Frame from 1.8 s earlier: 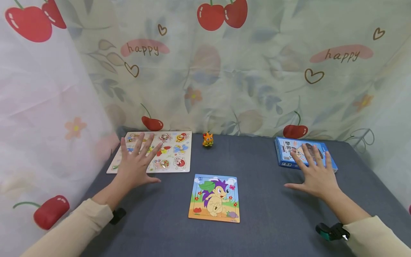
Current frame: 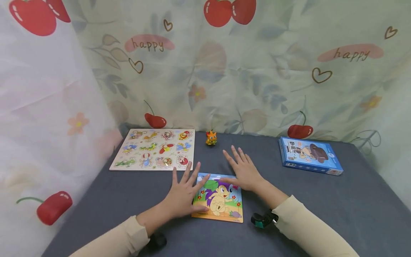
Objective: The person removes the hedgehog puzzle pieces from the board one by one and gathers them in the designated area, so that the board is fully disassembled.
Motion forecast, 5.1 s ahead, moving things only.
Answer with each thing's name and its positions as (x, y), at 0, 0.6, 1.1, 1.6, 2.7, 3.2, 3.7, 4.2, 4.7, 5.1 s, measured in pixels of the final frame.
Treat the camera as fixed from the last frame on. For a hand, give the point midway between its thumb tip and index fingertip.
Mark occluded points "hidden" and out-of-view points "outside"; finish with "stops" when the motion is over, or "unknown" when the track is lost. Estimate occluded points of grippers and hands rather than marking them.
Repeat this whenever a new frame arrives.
blue sky and green leaf corner puzzle piece: (207, 183) (207, 183) (207, 183) (205, 181) (205, 181) (207, 180) (221, 177) (238, 177) (253, 176) (256, 180)
left hand: (210, 188) (214, 193) (210, 202) (210, 203) unknown
right hand: (222, 163) (209, 170) (205, 178) (204, 179) (209, 176) (209, 174) (222, 171) (239, 170) (253, 170) (255, 173)

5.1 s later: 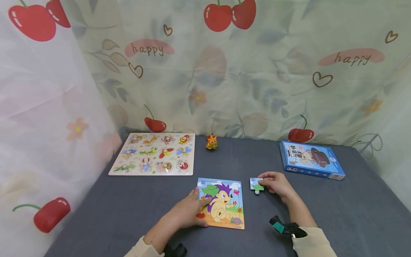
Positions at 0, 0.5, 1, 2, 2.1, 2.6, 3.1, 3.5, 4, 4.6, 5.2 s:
left hand: (211, 209) (211, 209) (211, 209) (214, 210) (216, 210) (219, 212) stops
right hand: (256, 177) (255, 179) (254, 179) (251, 176) (247, 175) (226, 179) (216, 182) (213, 183) (215, 182) (222, 181) (227, 178)

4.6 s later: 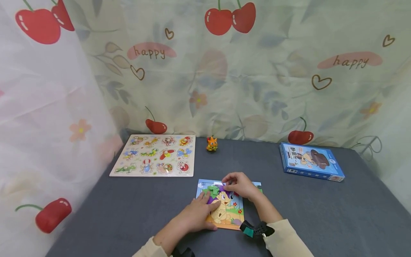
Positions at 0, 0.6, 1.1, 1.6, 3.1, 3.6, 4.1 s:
purple spikes and green leaf edge puzzle piece: (220, 188) (225, 185) (239, 182) (255, 182) (276, 188) stops
right hand: (222, 183) (228, 179) (241, 175) (257, 175) (276, 181) (276, 184) (273, 186)

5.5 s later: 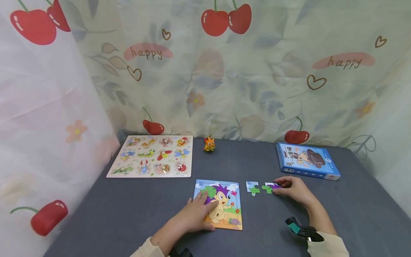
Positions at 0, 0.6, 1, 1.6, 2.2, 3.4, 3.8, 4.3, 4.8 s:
pink butterfly corner puzzle piece: (231, 191) (231, 191) (231, 191) (231, 190) (231, 190) (233, 188) (244, 186) (263, 184) (280, 185)
left hand: (218, 212) (227, 214) stops
right hand: (271, 183) (250, 179) (234, 182) (225, 187) (225, 184) (233, 181) (244, 179) (262, 176) (278, 176)

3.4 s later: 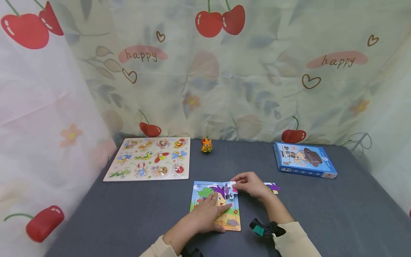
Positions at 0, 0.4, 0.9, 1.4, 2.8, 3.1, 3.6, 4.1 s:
pink butterfly corner puzzle piece: (231, 188) (242, 187) (261, 184) (278, 184) (290, 188) stops
right hand: (231, 182) (241, 179) (259, 176) (275, 176) (286, 183) (287, 183) (288, 182) (283, 177)

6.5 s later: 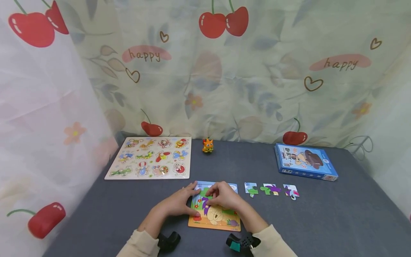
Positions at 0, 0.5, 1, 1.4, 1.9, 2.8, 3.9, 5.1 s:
red flower edge puzzle piece: (202, 203) (201, 203) (201, 203) (202, 203) (202, 203) (206, 202) (242, 205) (254, 209)
right hand: (206, 198) (206, 198) (206, 196) (205, 197) (206, 198) (211, 196) (243, 197) (255, 202)

